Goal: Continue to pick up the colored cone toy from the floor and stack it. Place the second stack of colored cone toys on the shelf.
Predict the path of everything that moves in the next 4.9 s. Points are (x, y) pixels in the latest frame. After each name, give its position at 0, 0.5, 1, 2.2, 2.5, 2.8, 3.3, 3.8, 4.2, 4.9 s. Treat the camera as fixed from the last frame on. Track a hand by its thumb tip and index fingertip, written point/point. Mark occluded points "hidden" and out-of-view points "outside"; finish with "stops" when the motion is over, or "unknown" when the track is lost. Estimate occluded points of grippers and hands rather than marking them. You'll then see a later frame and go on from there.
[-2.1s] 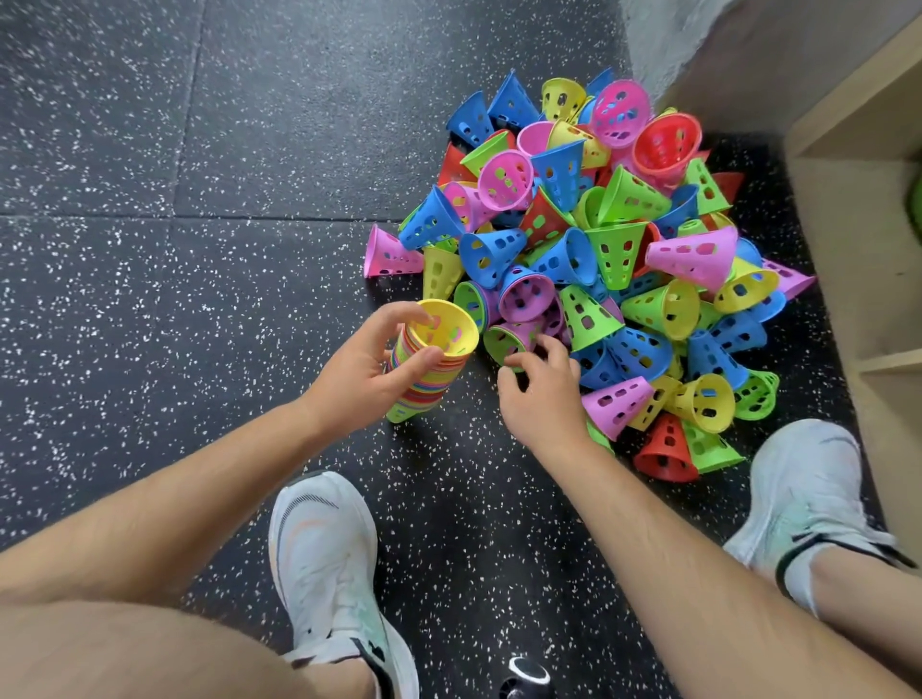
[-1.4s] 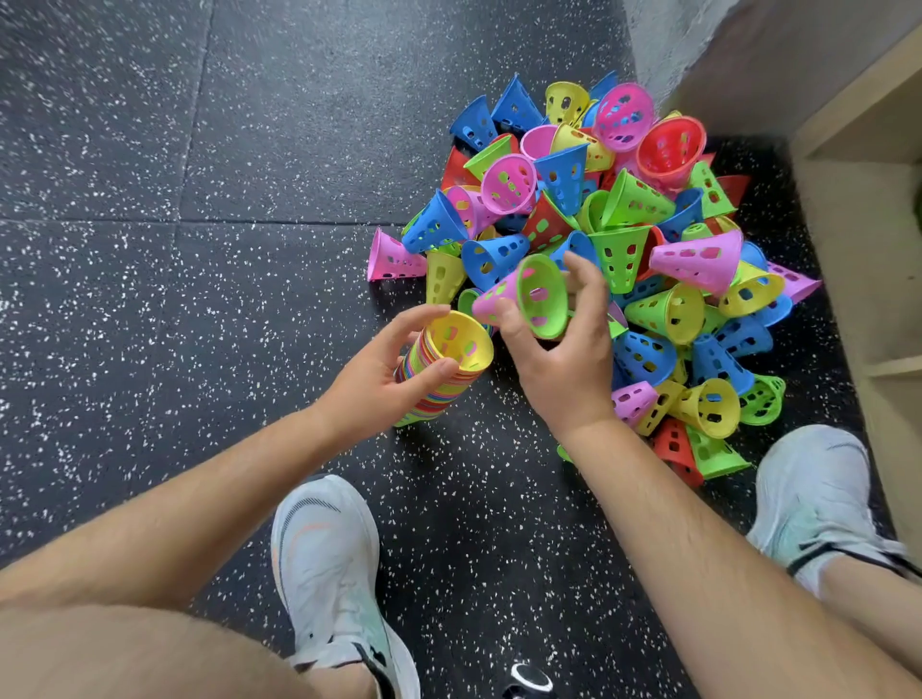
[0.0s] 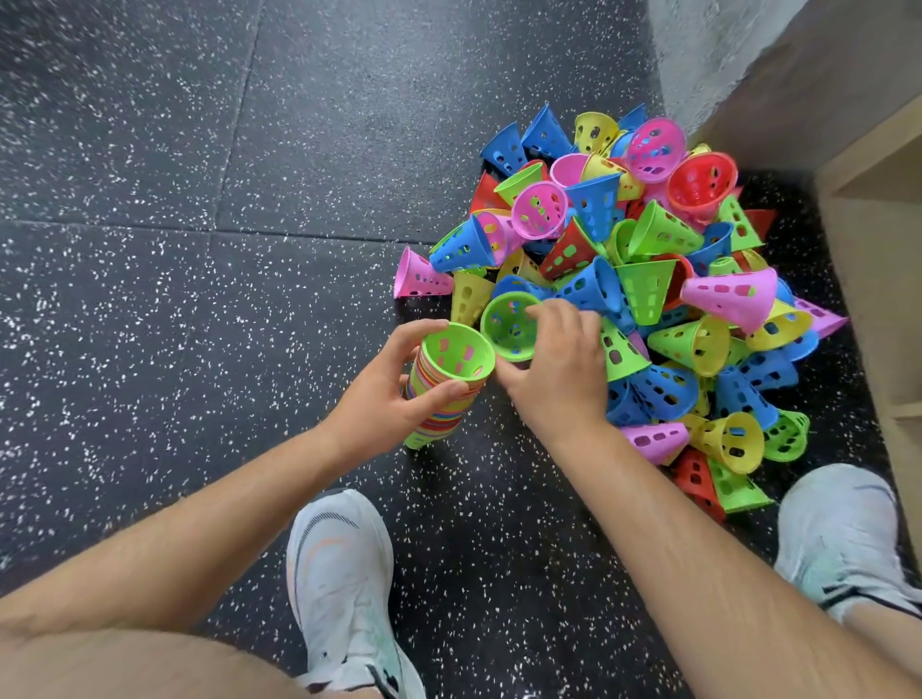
tall stack of multicolored cones: (445, 383) (445, 380) (481, 256) hidden hidden hidden hidden hidden hidden hidden
nested green and blue cones: (511, 326) (459, 348) (504, 195) hidden hidden hidden hidden hidden hidden hidden
left hand: (463, 383)/(448, 327) (457, 402)/(428, 326) (466, 355)/(453, 305) unknown
right hand: (488, 353)/(533, 317) (437, 377)/(464, 313) (478, 213)/(501, 170) unknown

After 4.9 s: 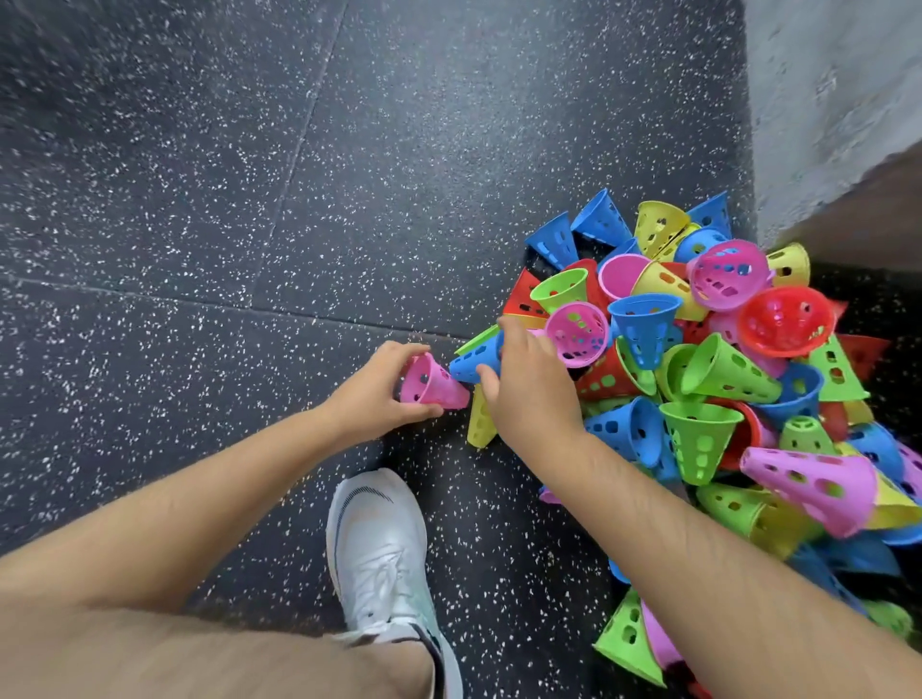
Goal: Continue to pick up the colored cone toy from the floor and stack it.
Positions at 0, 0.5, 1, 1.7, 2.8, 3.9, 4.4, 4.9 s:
pink cone: (432, 383) (416, 406) (443, 412) hidden hidden hidden hidden hidden
short stack of multicolored cones: hidden hidden hidden (429, 433) (419, 408) (469, 398) (489, 404) (488, 408)
blue cone: (480, 359) (482, 369) (464, 388) (429, 428) hidden hidden hidden hidden
yellow cone: (481, 419) (481, 419) (481, 419) (476, 431) (420, 402) (455, 398) hidden hidden
green cone: (475, 340) (475, 340) (475, 340) (475, 340) (463, 352) (481, 386) (489, 397) (488, 400)
pink cone: (576, 334) (576, 334) (576, 334) (576, 334) (576, 334) (576, 334) (575, 353) (555, 337)
left hand: (441, 411)/(430, 347) (449, 436)/(415, 352) (476, 435)/(461, 350) (461, 458)/(438, 397) (452, 438)/(423, 374) (499, 429)/(480, 367) (514, 439)/(492, 372) (518, 445)/(494, 372)
right hand: (484, 366)/(499, 333) (504, 397)/(503, 392) (477, 422)/(469, 402) (495, 422)/(493, 408) (475, 374)/(455, 338) (498, 417)/(495, 404) (560, 414)/(560, 405) (586, 367)/(577, 335)

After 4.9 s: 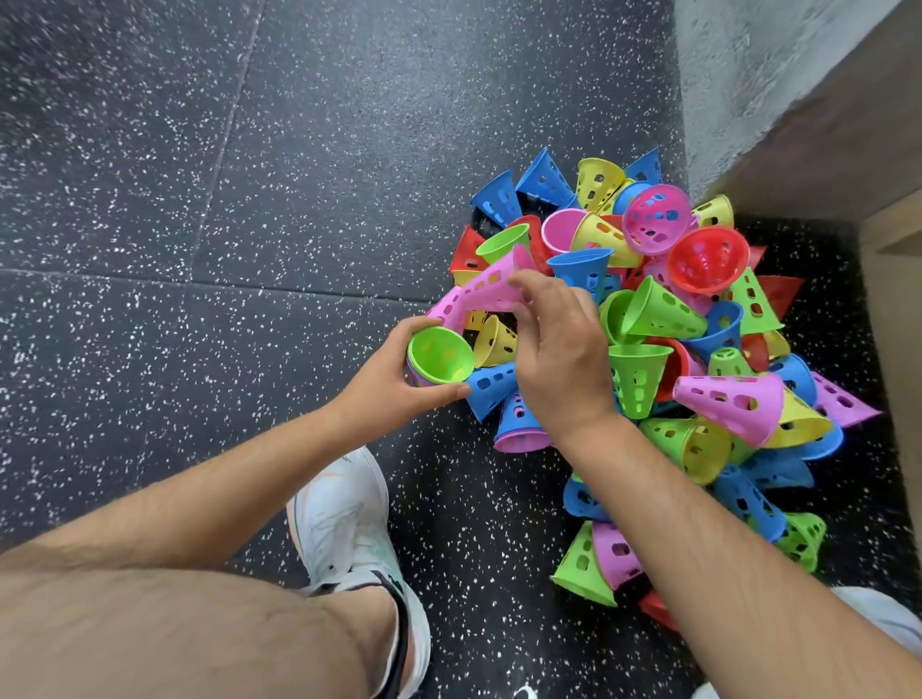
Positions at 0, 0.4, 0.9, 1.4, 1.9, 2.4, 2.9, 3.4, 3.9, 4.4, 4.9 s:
short stack of multicolored cones: (438, 359) (406, 354) (384, 360) (395, 354) (426, 360) (413, 373) (394, 369) (426, 383) (474, 418) (499, 407) (486, 419)
pink cone: (497, 284) (404, 350) (383, 356) (393, 351) hidden hidden hidden hidden hidden hidden hidden
pink cone: (448, 310) (448, 310) (422, 323) (384, 290) (423, 356) (413, 371) (392, 366) (426, 387) hidden hidden hidden
blue cone: (490, 389) (490, 389) (490, 389) (490, 389) (490, 389) (457, 401) (457, 398) (478, 338) (477, 417) (505, 406) hidden
blue cone: (571, 372) (571, 372) (571, 372) (571, 372) (571, 372) (571, 372) (571, 372) (571, 372) (571, 372) (565, 379) (497, 412)
left hand: (468, 391)/(443, 325) (439, 381)/(411, 325) (414, 387)/(388, 334) (423, 384)/(398, 329) (453, 395)/(430, 333) (440, 407)/(419, 350) (423, 399)/(399, 346) (452, 419)/(434, 361) (489, 460)/(480, 387) (512, 452)/(505, 375) (510, 464)/(495, 385)
right hand: (526, 309)/(516, 277) (431, 365)/(413, 344) (431, 347)/(427, 307) (405, 294)/(414, 284) (471, 364)/(474, 351) (474, 414)/(456, 376) (446, 413)/(447, 377) (498, 357)/(502, 353) (551, 426)/(547, 417) (582, 391)/(586, 366) (508, 443)/(512, 428)

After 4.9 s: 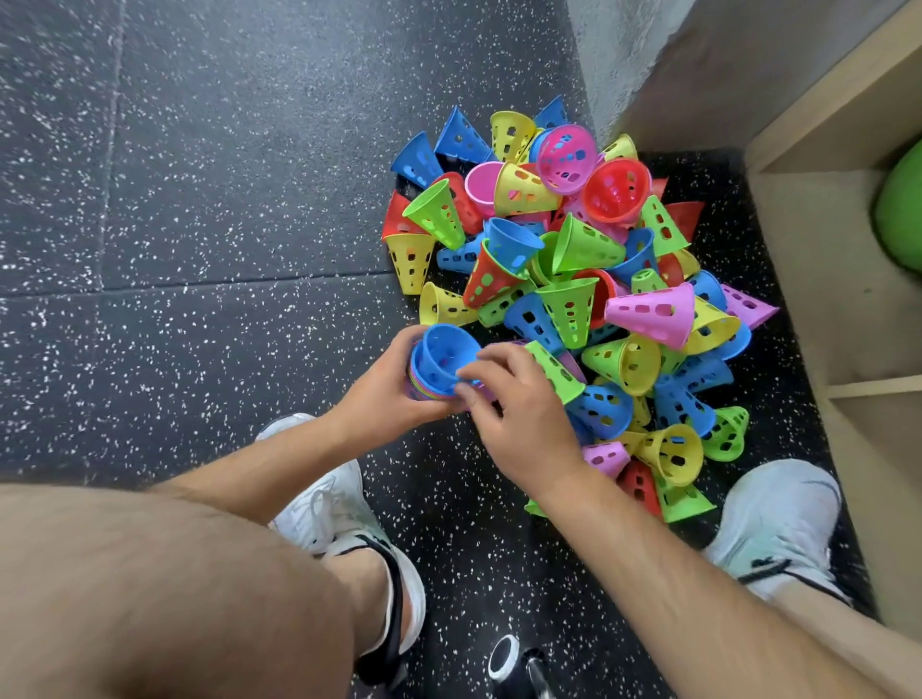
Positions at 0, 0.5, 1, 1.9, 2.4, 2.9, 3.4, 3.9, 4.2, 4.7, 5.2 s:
short stack of multicolored cones: (439, 369) (423, 393) (402, 375) (481, 395) (484, 402) (508, 411) (534, 417) (533, 422) (514, 428) (504, 440) (492, 445)
blue cone: (447, 356) (424, 391) (401, 373) hidden hidden hidden hidden hidden hidden hidden hidden
nested blue and purple cones: (475, 377) (476, 372) (447, 337) (482, 392) (484, 397) hidden hidden hidden hidden hidden hidden
green cone: (553, 373) (553, 373) (553, 373) (548, 376) (530, 376) (525, 401) (529, 410) (526, 415) (509, 422) hidden hidden
blue cone: (602, 411) (602, 411) (602, 411) (602, 411) (602, 411) (602, 411) (599, 404) (581, 399) (560, 404) (506, 435) (497, 440)
blue cone: (554, 431) (554, 431) (554, 431) (554, 431) (554, 431) (554, 431) (554, 431) (554, 431) (554, 431) (541, 430) (547, 403)
left hand: (469, 406)/(443, 336) (436, 429)/(430, 359) (409, 411)/(403, 342) (493, 435)/(490, 354) (497, 444)/(494, 366) (523, 454)/(517, 373) (542, 462)/(541, 383) (537, 466)/(544, 392) (523, 475)/(526, 399) (517, 487)/(511, 417) (506, 490)/(500, 420)
right hand: (463, 385)/(465, 371) (473, 376)/(481, 414) (476, 361)/(475, 352) (547, 397)/(566, 415) (567, 407)/(561, 400) (554, 444)/(552, 425) (622, 419)/(627, 416) (610, 413)/(607, 423) (599, 426)/(590, 422) (569, 454)/(546, 423) (582, 409)/(577, 404)

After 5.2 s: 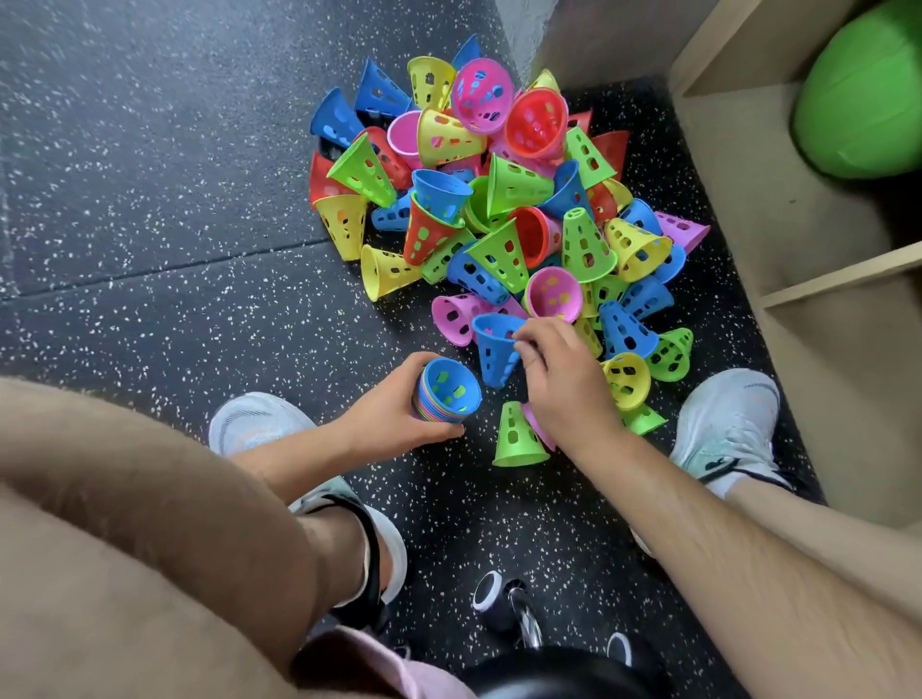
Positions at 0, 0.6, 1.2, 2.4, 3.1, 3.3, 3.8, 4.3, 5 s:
short stack of multicolored cones: (447, 392) (471, 346) (487, 349) (477, 392) (450, 372) (462, 371) (466, 381) (466, 380) (465, 367)
blue cone: (497, 346) (472, 342) (483, 349) hidden hidden hidden hidden hidden hidden
pink cone: (553, 295) (553, 295) (562, 280) (483, 385) (453, 366) hidden hidden hidden hidden
green cone: (517, 437) (517, 437) (517, 437) (516, 422) (489, 346) (467, 366) (472, 374) (470, 374) hidden
pink cone: (536, 425) (536, 425) (536, 425) (536, 425) (536, 425) (541, 440) (551, 471) (557, 348) (473, 358)
pink cone: (510, 310) (510, 310) (510, 310) (510, 310) (510, 310) (510, 310) (510, 310) (510, 310) (507, 329)
left hand: (465, 431)/(451, 368) (490, 386)/(473, 323) (503, 388)/(486, 328) (487, 437)/(479, 366) (471, 416)/(457, 345) (472, 416)/(461, 347) (469, 423)/(466, 355) (472, 425)/(466, 355) (479, 406)/(470, 341)
right hand: (526, 343)/(521, 340) (532, 339)/(526, 324) (580, 315)/(574, 301) (538, 442)/(536, 417) (483, 376)/(502, 351) (471, 408)/(492, 347) (540, 488)/(530, 467) (527, 356)/(569, 310) (517, 326)/(539, 313)

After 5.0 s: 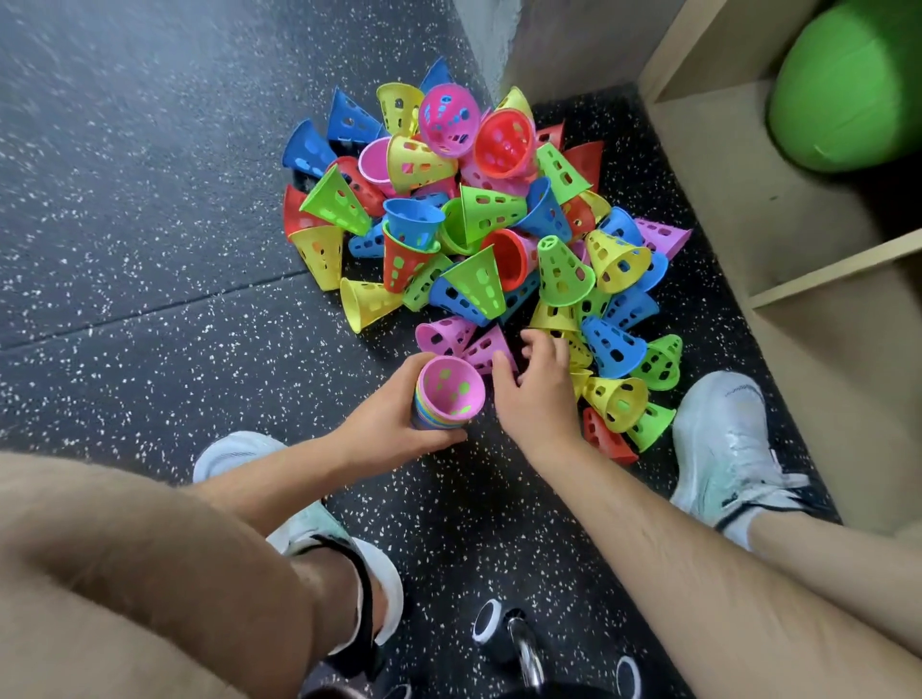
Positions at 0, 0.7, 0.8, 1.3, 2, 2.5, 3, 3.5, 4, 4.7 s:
short stack of multicolored cones: (448, 393) (465, 387) (465, 388) (491, 388) (515, 392) (501, 404) (513, 420) (512, 427) (512, 419) (486, 414)
pink cone: (490, 350) (504, 341) (489, 365) (498, 381) (522, 385) (507, 397) hidden hidden hidden hidden
yellow cone: (571, 350) (571, 350) (571, 350) (571, 350) (557, 349) (561, 357) (519, 414) (520, 420) (518, 412) hidden
red cone: (606, 438) (606, 438) (606, 438) (606, 438) (606, 438) (606, 438) (606, 438) (591, 431) (602, 385) (496, 411)
left hand: (464, 433)/(451, 366) (481, 430)/(468, 361) (482, 429)/(471, 359) (507, 434)/(495, 359) (531, 437)/(516, 367) (520, 452)/(503, 378) (522, 472)/(513, 397) (516, 478)/(513, 407) (524, 471)/(511, 398) (499, 462)/(488, 388)
right hand: (497, 349)/(521, 332) (533, 369)/(525, 356) (518, 390)/(509, 371) (534, 379)/(525, 362) (565, 393)/(563, 371) (592, 361)/(585, 360) (564, 444)/(560, 430) (568, 443)/(586, 404) (588, 377)/(605, 350) (532, 402)/(512, 388)

